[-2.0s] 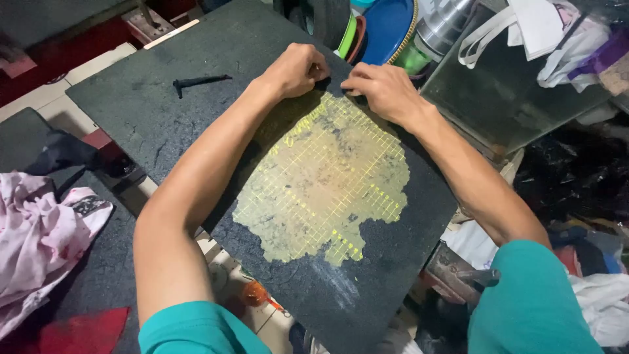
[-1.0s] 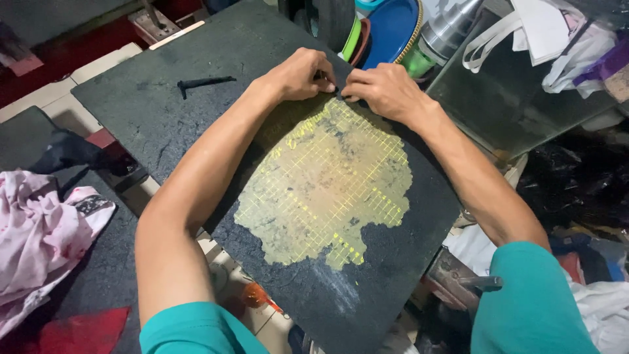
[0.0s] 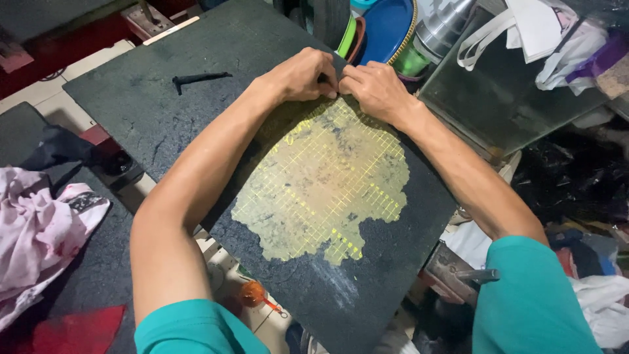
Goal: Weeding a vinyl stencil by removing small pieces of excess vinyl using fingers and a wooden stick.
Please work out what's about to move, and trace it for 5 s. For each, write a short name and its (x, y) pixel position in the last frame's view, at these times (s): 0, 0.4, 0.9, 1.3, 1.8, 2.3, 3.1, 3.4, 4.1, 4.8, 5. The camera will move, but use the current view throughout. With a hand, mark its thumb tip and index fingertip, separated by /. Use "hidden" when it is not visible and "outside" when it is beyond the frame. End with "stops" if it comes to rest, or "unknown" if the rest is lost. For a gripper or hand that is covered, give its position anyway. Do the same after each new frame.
black lump of vinyl scraps: (323, 79) (317, 72) (315, 69) (315, 70) (318, 72) (317, 74) (318, 75) (317, 73) (320, 75) (318, 70) (330, 58)
left hand: (330, 92)/(334, 93) (329, 82)/(333, 85) (327, 79)/(328, 79) (324, 78)/(329, 83) (322, 84)/(329, 85) (326, 85)/(332, 88) (326, 90)/(329, 85) (332, 89)/(330, 80) (328, 91)/(328, 81) (320, 85)/(335, 69) (338, 64)/(346, 59)
right hand: (353, 80)/(347, 87) (341, 91)/(339, 89) (349, 78)/(345, 89) (345, 83)/(340, 92) (354, 78)/(344, 86) (337, 97)/(336, 90) (334, 85)/(338, 86) (334, 87)/(346, 90) (333, 96)/(338, 83) (348, 59)/(359, 71) (357, 45)/(364, 57)

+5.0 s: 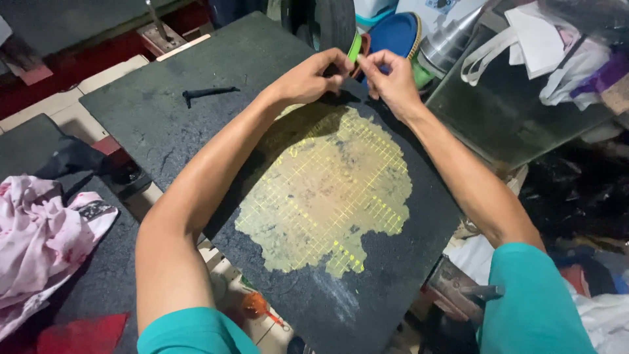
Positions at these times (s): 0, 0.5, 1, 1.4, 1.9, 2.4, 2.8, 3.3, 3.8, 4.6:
wooden popsicle stick: (183, 47) (183, 47) (183, 47) (183, 47) (183, 47) (183, 47) (183, 47) (186, 46) (185, 45) (361, 73)
black lump of vinyl scraps: (332, 72) (364, 75) (361, 74) (360, 75) (358, 71) (342, 68) (355, 78) (342, 107) (350, 101) (341, 118)
left hand: (340, 77)/(348, 73) (380, 90)/(382, 68) (371, 80)/(385, 63) (373, 82)/(382, 74) (362, 75)/(378, 60) (355, 64)/(358, 67) (354, 62)/(357, 74) (176, 54)/(155, 51) (154, 41)/(154, 47) (334, 59)/(338, 63)
right hand: (359, 59)/(366, 72) (380, 68)/(375, 36) (369, 70)/(383, 34) (372, 73)/(384, 33) (366, 76)/(382, 36) (375, 62)/(377, 48) (352, 83)/(354, 64) (343, 104)/(335, 95) (340, 108)/(339, 93) (368, 77)/(375, 48)

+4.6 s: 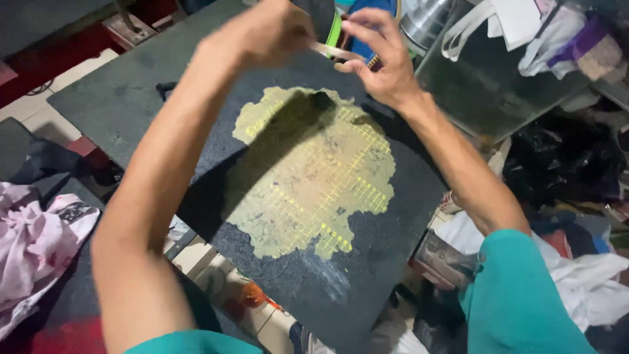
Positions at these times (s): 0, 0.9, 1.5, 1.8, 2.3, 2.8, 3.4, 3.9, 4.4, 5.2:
wooden popsicle stick: (329, 50) (359, 222) (370, 230) (384, 242) (382, 250) (386, 227) (372, 225) (372, 222) (372, 223) (378, 224)
left hand: (307, 39)/(312, 44) (339, 202)/(340, 202) (336, 195)/(341, 195) (334, 207)/(346, 206) (326, 216)/(339, 223) (342, 200)/(341, 206) (340, 212)/(335, 218) (336, 204)/(338, 208) (338, 206)/(344, 207) (337, 210)/(351, 213)
right hand: (342, 56)/(346, 24) (371, 199)/(362, 204) (373, 181)/(357, 188) (377, 185)/(358, 192) (382, 190)/(356, 203) (379, 192)/(363, 194) (379, 190)/(362, 209) stops

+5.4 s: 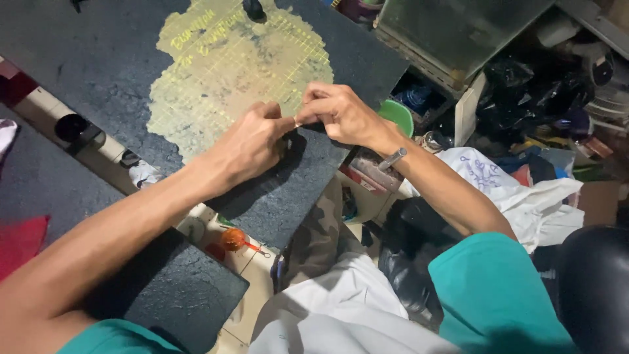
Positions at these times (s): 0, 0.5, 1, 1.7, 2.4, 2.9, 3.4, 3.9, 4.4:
wooden popsicle stick: (296, 124) (294, 124) (291, 125) (289, 129) (278, 128) (284, 124) (287, 128) (294, 123) (306, 121)
left hand: (279, 136)/(293, 136) (282, 139)/(288, 136) (279, 141)/(286, 138) (273, 139)/(284, 139) (263, 142)/(271, 139) (262, 140)/(277, 135) (270, 135)/(280, 137) (281, 145)/(291, 138) (286, 128)/(309, 127)
right hand: (311, 106)/(298, 126) (312, 106)/(296, 122) (311, 108)/(296, 124) (309, 103)/(292, 125) (304, 107)/(285, 125) (308, 105)/(288, 121) (307, 103)/(291, 123) (314, 104)/(298, 123) (327, 104)/(311, 121)

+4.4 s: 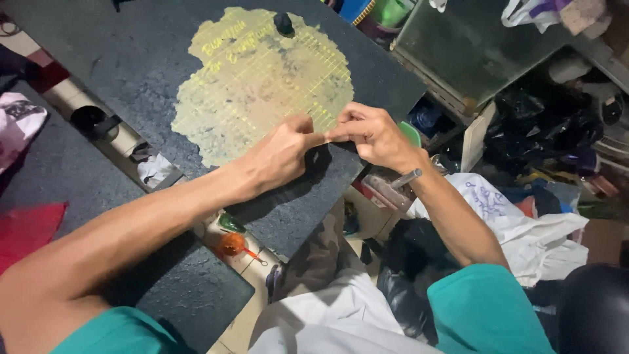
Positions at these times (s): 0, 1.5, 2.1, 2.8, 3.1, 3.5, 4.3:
wooden popsicle stick: (325, 140) (325, 141) (322, 141) (310, 144) (308, 148) (310, 147) (299, 113)
left hand: (305, 144)/(327, 145) (296, 141)/(324, 137) (305, 141)/(315, 145) (296, 150)/(304, 151) (297, 152)/(304, 153) (297, 150)/(304, 151) (303, 143)/(302, 131)
right hand: (347, 125)/(331, 140) (360, 136)/(331, 137) (343, 129)/(334, 140) (332, 127)/(316, 143) (336, 128)/(316, 147) (339, 149)/(322, 141) (321, 105)/(308, 107)

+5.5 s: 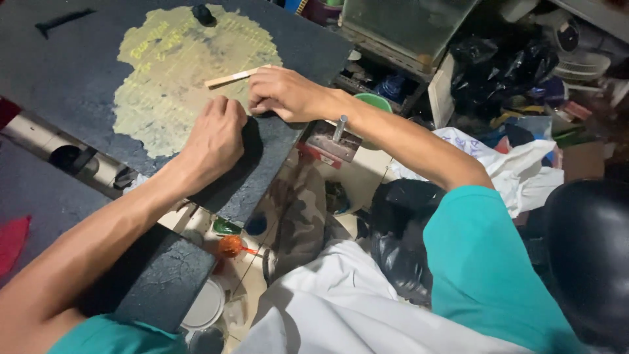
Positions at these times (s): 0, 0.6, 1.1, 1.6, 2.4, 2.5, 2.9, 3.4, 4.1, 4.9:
left hand: (232, 126)/(236, 123) (236, 120)/(231, 120) (235, 129)/(240, 120) (238, 110)/(231, 106) (242, 113)/(244, 110) (245, 114)/(248, 109) (207, 77)/(206, 54) (203, 17)/(198, 2) outside outside
right hand: (252, 107)/(258, 109) (254, 103)/(255, 112) (254, 114)/(248, 113) (252, 104)/(256, 111) (257, 109)/(263, 117) (265, 104)/(264, 107) (265, 50)/(267, 33) (207, 15)/outside (204, 22)/outside (208, 14)/outside

